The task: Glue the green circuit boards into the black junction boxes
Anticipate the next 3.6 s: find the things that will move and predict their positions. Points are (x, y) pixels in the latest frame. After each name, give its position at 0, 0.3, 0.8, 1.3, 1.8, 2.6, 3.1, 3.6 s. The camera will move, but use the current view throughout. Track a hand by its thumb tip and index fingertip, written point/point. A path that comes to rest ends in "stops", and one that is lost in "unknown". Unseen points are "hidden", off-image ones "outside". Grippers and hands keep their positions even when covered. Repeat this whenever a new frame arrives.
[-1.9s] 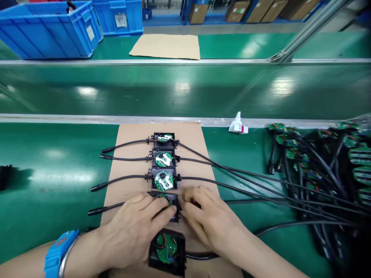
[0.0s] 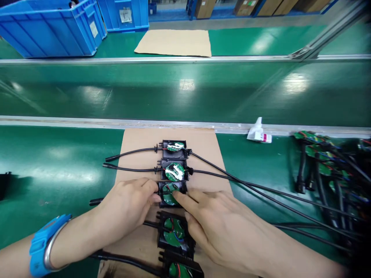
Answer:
green circuit board with black cables: (170, 194) (171, 193) (171, 193) (175, 194) (175, 191) (175, 193) (175, 200) (170, 205)
black junction box: (172, 194) (173, 193) (173, 195) (175, 197) (175, 195) (176, 196) (175, 204) (172, 206)
left hand: (155, 192)/(157, 193) (151, 192)/(159, 193) (146, 202)/(160, 187) (162, 205)/(174, 195) (167, 208)/(176, 208) (163, 207)/(186, 198) (168, 218)/(188, 208) (153, 169)/(156, 169)
right hand: (192, 214)/(178, 202) (185, 217)/(177, 207) (183, 214)/(177, 208) (196, 219)/(188, 204) (197, 197)/(198, 206) (197, 197)/(189, 198) (199, 203)/(193, 209) (216, 190)/(205, 190)

